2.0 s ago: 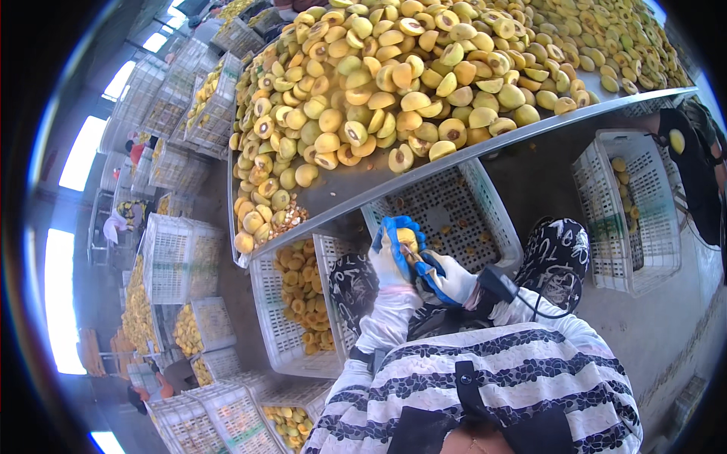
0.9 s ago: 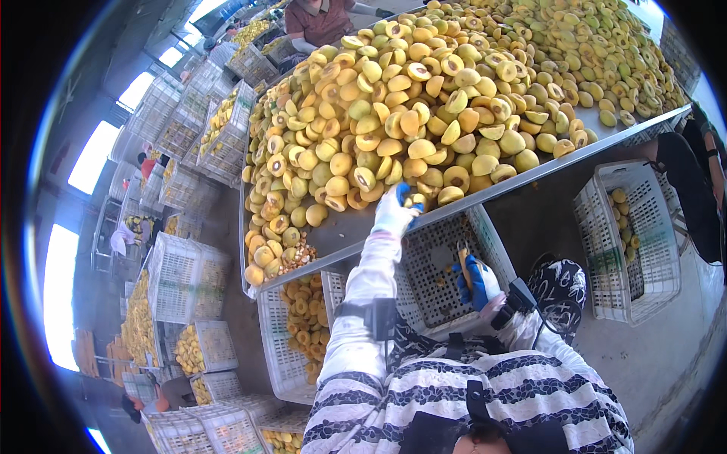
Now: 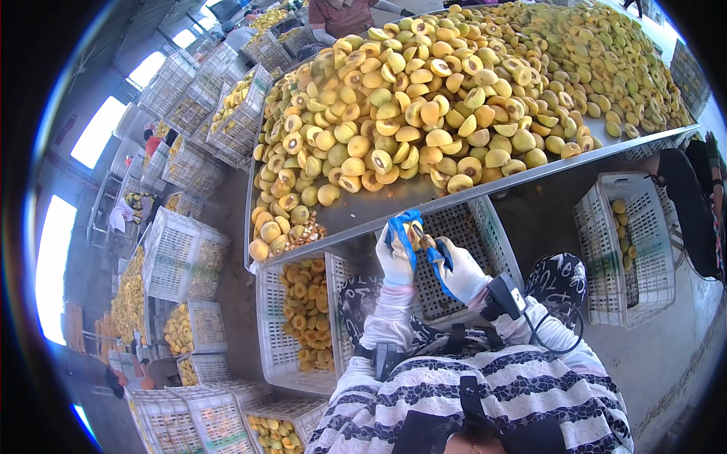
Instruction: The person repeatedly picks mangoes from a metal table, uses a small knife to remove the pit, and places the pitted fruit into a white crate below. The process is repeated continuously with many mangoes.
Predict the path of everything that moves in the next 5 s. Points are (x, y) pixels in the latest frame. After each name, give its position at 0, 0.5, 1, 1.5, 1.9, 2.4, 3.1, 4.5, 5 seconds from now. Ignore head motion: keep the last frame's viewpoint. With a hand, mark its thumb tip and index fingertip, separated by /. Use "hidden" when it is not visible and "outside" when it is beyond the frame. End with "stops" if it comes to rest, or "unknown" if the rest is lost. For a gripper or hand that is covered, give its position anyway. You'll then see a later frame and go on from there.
small wooden-handled pitting knife: (426, 242) (429, 253) (426, 265) (448, 258) (465, 252) (461, 251) (431, 236) (428, 273) (427, 273)
yellow fruit half: (412, 235) (421, 243) (421, 248) (406, 259) hidden hidden hidden hidden hidden
yellow fruit half: (382, 161) (382, 161) (382, 161) (382, 161) (382, 161) (378, 200) (424, 264) (413, 264) (419, 263)
left hand: (400, 226)/(408, 218) (409, 230)/(420, 229) (405, 231)/(419, 233) (381, 239)/(403, 242) (346, 200)/(336, 182) (383, 212)/(380, 183) (423, 243)/(426, 236) (407, 255)/(414, 244) (412, 256)/(419, 246)
right hand: (437, 255)/(434, 243) (436, 271)/(438, 258) (432, 271)/(426, 269) (456, 253)/(441, 269) (470, 245)/(456, 257) (468, 242)/(453, 256) (430, 257)/(434, 237) (431, 275)/(429, 282) (430, 277)/(428, 284)

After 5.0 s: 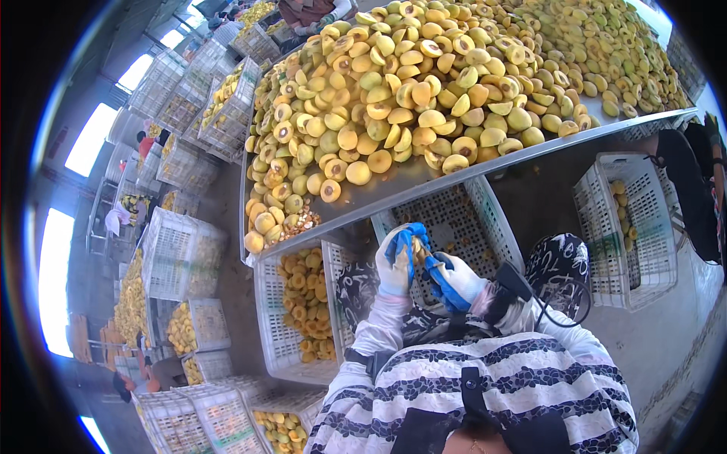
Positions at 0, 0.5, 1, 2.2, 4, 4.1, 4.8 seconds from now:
small wooden-handled pitting knife: (425, 257) (422, 261) (427, 268) (448, 231) (421, 250) (422, 252) (412, 265)
yellow fruit half: (358, 173) (358, 173) (358, 173) (347, 193) (407, 235) (408, 237) (409, 247)
left hand: (408, 240)/(415, 229) (405, 227)/(418, 226) (398, 228)/(423, 239) (331, 182)/(347, 174) (402, 235)/(396, 221) (403, 236)/(396, 222) (397, 234)/(406, 231)
right hand: (428, 261)/(427, 268) (429, 263)/(420, 267) (439, 260)/(425, 282) (452, 231)/(446, 246) (424, 253)/(421, 261) (423, 253)/(420, 262) (421, 261)/(414, 277)

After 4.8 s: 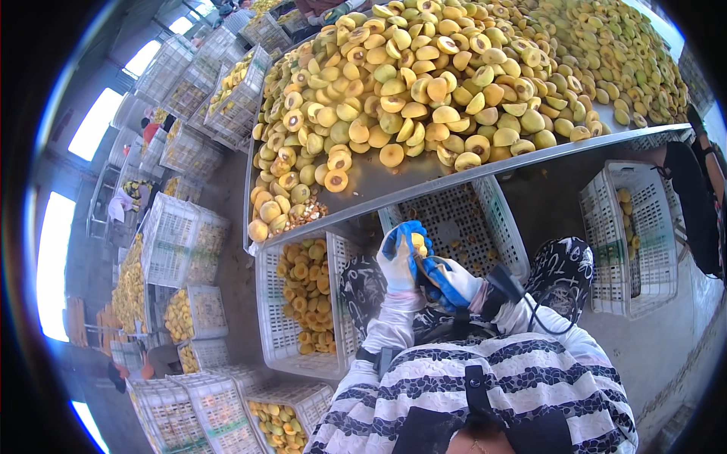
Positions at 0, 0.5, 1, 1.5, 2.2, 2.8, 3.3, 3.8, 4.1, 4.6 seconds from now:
small wooden-handled pitting knife: (420, 261) (428, 269) (462, 243) (473, 230) (428, 241) (429, 241) (445, 261) (471, 239) (468, 241) (419, 229)
yellow fruit half: (418, 243) (424, 245) (349, 255) hidden hidden hidden hidden hidden hidden hidden
yellow fruit half: (336, 180) (336, 180) (336, 180) (348, 177) (411, 227) (422, 232) (434, 235) hidden hidden hidden
yellow fruit half: (340, 161) (340, 161) (340, 161) (340, 161) (340, 161) (340, 161) (340, 161) (340, 161) (344, 161) (386, 212)
left hand: (407, 229)/(416, 226) (413, 223)/(431, 233) (332, 239)/(342, 235) (357, 186)/(340, 170) (388, 209)/(409, 205) (410, 219)/(417, 214) (410, 213)/(429, 220) (311, 206)/(298, 197) (350, 171)/(336, 153) (360, 192)/(384, 187)
right hand: (430, 257)/(421, 273) (437, 259)/(437, 287) (472, 233)/(459, 248) (479, 223)/(463, 240) (432, 241)/(426, 251) (434, 251)/(425, 253) (453, 247)/(451, 271) (479, 231)/(463, 240) (473, 229)/(457, 243) (427, 224)/(417, 238)

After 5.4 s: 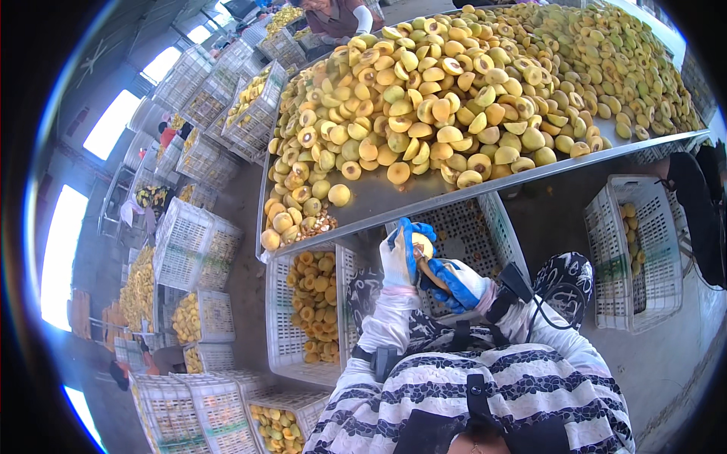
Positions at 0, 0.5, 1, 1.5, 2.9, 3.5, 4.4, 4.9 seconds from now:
small wooden-handled pitting knife: (427, 270) (460, 259) (421, 243) (468, 241) (431, 245) (425, 261) (473, 241) (459, 234)
yellow fruit half: (420, 246) (400, 252) (410, 242) (353, 262) hidden hidden hidden hidden
yellow fruit half: (338, 195) (338, 195) (338, 195) (338, 195) (414, 239) (416, 245) hidden hidden
yellow fruit half: (399, 173) (399, 173) (399, 173) (399, 173) (399, 173) (399, 173) (399, 173) (384, 185)
left hand: (408, 222)/(426, 233) (366, 233)/(404, 241) (401, 242)/(410, 238) (343, 247)/(347, 250) (407, 218)/(420, 224) (408, 235)/(410, 226) (341, 222)/(335, 217) (388, 182)/(388, 173)
right hand: (436, 259)/(423, 280) (460, 249)/(452, 267) (414, 253)/(412, 249) (464, 250)/(468, 241) (438, 256)/(440, 246) (428, 262)/(422, 267) (475, 241)/(464, 249) (463, 234)/(456, 248)

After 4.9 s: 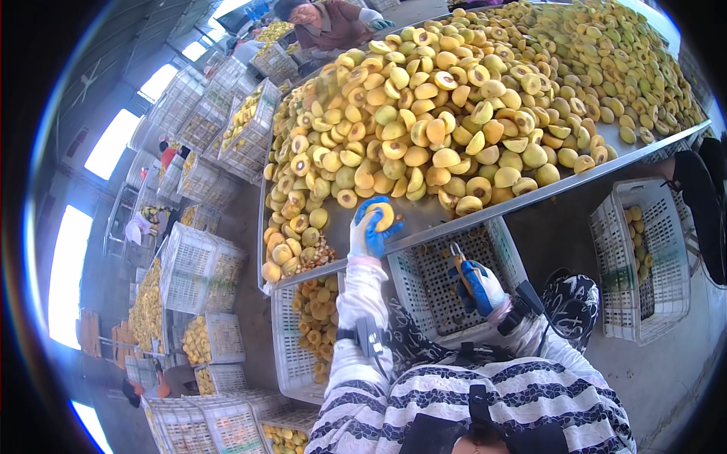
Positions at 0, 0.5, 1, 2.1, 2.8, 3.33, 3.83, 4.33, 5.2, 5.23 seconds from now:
small wooden-handled pitting knife: (460, 263) (425, 273) (472, 271) (422, 271) (433, 298) (428, 286) (433, 279) (432, 290) (449, 250) (444, 251)
yellow fruit half: (381, 216) (412, 261) hidden hidden hidden hidden hidden hidden hidden hidden
yellow fruit half: (346, 199) (346, 199) (346, 199) (391, 265) (418, 283) (414, 279) (391, 292) (399, 288) hidden hidden
left hand: (384, 212)/(384, 202) (392, 243)/(407, 242) (340, 277)/(328, 272) (366, 247)/(392, 245) (397, 255)/(419, 263) (389, 255)/(420, 268) (377, 264)/(405, 277) (376, 266)/(394, 273) (364, 208)/(376, 204) (370, 216)/(382, 212)
right hand: (463, 264)/(458, 276) (430, 283)/(429, 273) (469, 267)/(463, 279) (429, 284)/(424, 273) (444, 290)/(449, 315) (432, 293)/(430, 290) (441, 299)/(442, 281) (450, 303)/(449, 288) (460, 250)/(456, 262) (452, 254)/(447, 266)

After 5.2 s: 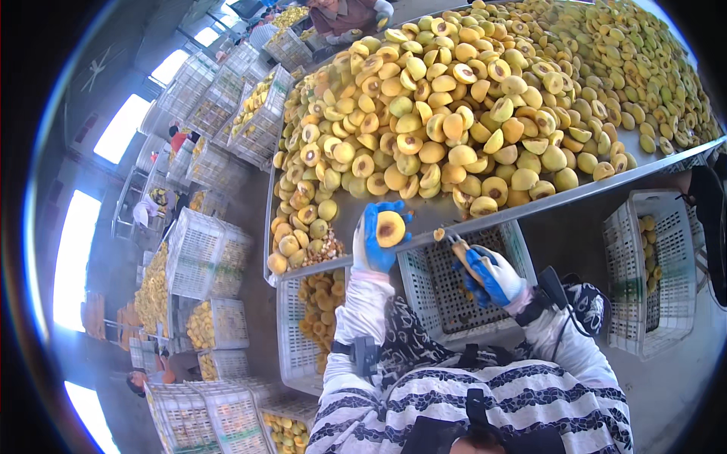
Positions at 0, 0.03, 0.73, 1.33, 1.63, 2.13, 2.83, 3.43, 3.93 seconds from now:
small wooden-handled pitting knife: (461, 252) (455, 253) (432, 279) (422, 291) (433, 301) (442, 305) (470, 270) (497, 255) (485, 262)
yellow fruit half: (390, 228) (394, 235) (419, 265) (414, 274) (425, 281) (441, 284) (415, 289) hidden hidden
left hand: (375, 204)/(387, 200) (381, 213)/(394, 209) (409, 263)/(408, 249) (402, 265)/(412, 258) (416, 259)/(431, 265) (428, 258)/(446, 269) (404, 281)/(403, 269) (435, 183)/(430, 159) (436, 204)/(434, 184)
right hand: (472, 253)/(467, 265) (464, 257)/(458, 269) (435, 292)/(434, 286) (425, 292)/(419, 295) (439, 292)/(429, 313) (455, 297)/(443, 318) (467, 281)/(468, 277) (493, 258)/(486, 261) (483, 262)/(472, 268)

